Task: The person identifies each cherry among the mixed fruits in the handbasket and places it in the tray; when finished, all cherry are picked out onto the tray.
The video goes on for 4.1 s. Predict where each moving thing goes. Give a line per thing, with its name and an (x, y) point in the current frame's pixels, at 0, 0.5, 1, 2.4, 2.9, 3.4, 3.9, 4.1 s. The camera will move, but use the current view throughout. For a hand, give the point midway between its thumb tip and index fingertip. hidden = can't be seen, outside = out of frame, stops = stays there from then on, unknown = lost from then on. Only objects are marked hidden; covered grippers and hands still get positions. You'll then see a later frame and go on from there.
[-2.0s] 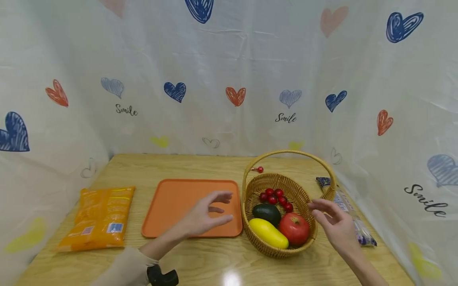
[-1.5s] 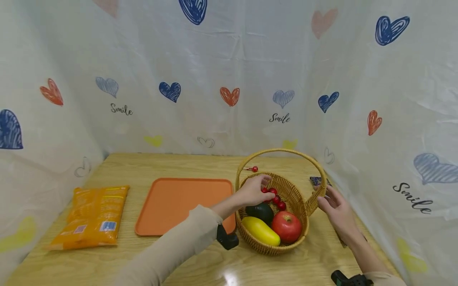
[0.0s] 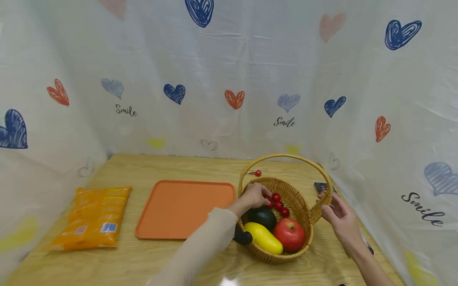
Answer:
red cherry: hidden (252, 201) (220, 182) (221, 192) stops
left hand: (270, 203) (254, 204) (222, 182) (219, 185) (243, 197) (275, 202) (280, 190) (276, 187)

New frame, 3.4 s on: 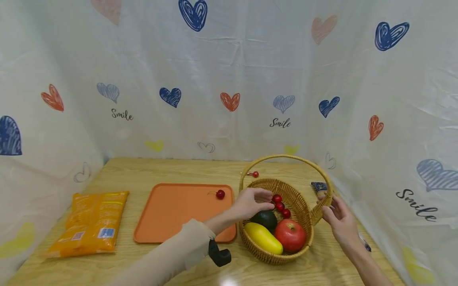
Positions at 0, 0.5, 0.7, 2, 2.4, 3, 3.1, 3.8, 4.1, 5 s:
red cherry: (266, 197) (266, 197) (266, 197) (270, 200) (273, 193) (271, 225) (268, 224) (191, 182) (191, 185) (192, 189)
left hand: (273, 202) (277, 190) (273, 187) (272, 202) (276, 196) (273, 228) (269, 228) (191, 183) stops

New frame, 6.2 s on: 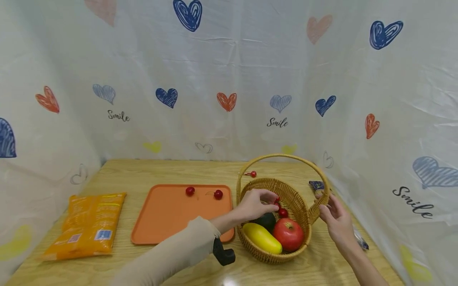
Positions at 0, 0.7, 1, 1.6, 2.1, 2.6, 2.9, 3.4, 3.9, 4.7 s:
red cherry: (265, 208) (265, 208) (265, 208) hidden hidden (265, 194) (265, 194) (266, 213) (222, 204) (164, 185)
left hand: (278, 205) (270, 188) (268, 190) (269, 204) (265, 207) (268, 193) (268, 192) (267, 214) (221, 204) (160, 184)

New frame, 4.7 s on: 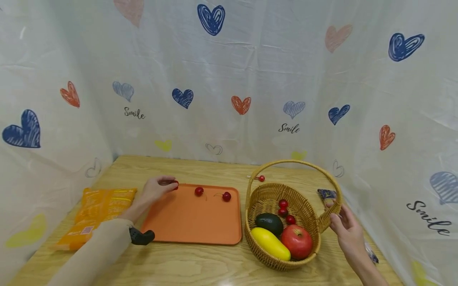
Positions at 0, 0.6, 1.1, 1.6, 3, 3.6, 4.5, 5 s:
left hand: (172, 183) (175, 191) (173, 184) (207, 187) (293, 209) (289, 195) (286, 204) (286, 201)

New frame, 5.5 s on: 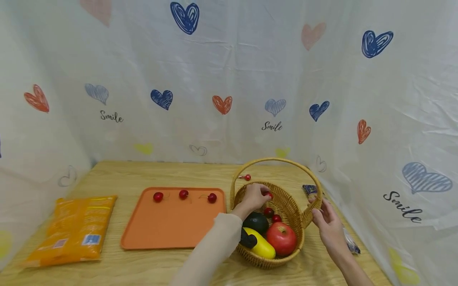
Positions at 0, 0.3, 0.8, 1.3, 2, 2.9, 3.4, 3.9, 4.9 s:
red cherry: (269, 195) (273, 199) (270, 222) (221, 215) (209, 214) (206, 222) stops
left hand: (270, 196) (274, 201) (271, 223) (221, 215) (208, 215) (205, 223) (221, 195) (259, 215) (282, 201)

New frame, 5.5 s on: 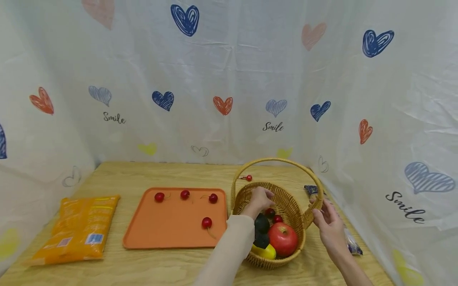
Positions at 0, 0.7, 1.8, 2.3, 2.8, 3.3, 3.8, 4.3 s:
dark red cherry: (270, 213) (270, 211) (259, 217) (232, 214) (195, 210) (179, 217) (179, 222) (179, 224)
left hand: (274, 202) (274, 209) (264, 221) (234, 216) (196, 211) (180, 218) (180, 224) (177, 221)

